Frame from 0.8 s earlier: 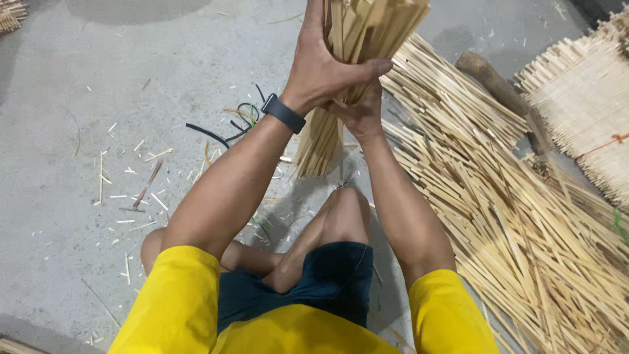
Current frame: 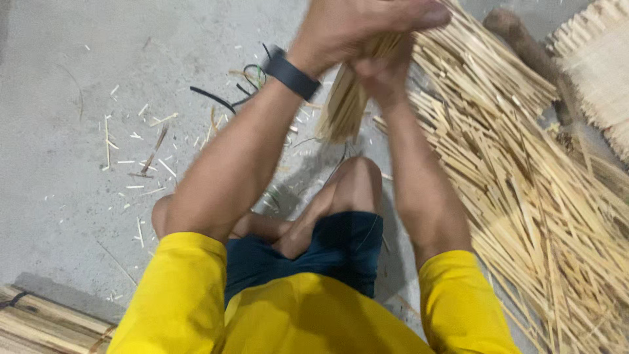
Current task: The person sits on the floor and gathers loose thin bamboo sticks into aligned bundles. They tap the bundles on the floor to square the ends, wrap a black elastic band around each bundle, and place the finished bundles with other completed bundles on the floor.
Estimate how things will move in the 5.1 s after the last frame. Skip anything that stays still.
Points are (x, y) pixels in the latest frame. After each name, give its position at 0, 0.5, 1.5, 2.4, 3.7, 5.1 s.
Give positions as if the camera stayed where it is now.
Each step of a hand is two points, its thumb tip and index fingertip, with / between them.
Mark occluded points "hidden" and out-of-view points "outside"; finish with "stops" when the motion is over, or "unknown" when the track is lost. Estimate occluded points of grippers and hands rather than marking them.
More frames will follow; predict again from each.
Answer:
bundle of thin bamboo sticks: (364, 64) (340, 114) (331, 143) (254, 140) (329, 123) hidden
left hand: (409, 30)/(396, 5) (352, 137)/(356, 118) (338, 184)/(332, 168) (268, 147)/(261, 147) (346, 152)/(341, 141) unknown
right hand: (353, 44)/(364, 32) (402, 24)/(374, 27) (344, 106)/(352, 99) (500, 275)/(518, 281) unknown

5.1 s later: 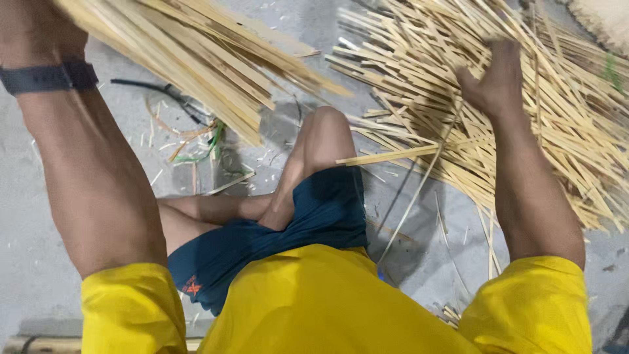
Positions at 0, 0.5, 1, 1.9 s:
bundle of thin bamboo sticks: hidden hidden (252, 8) outside

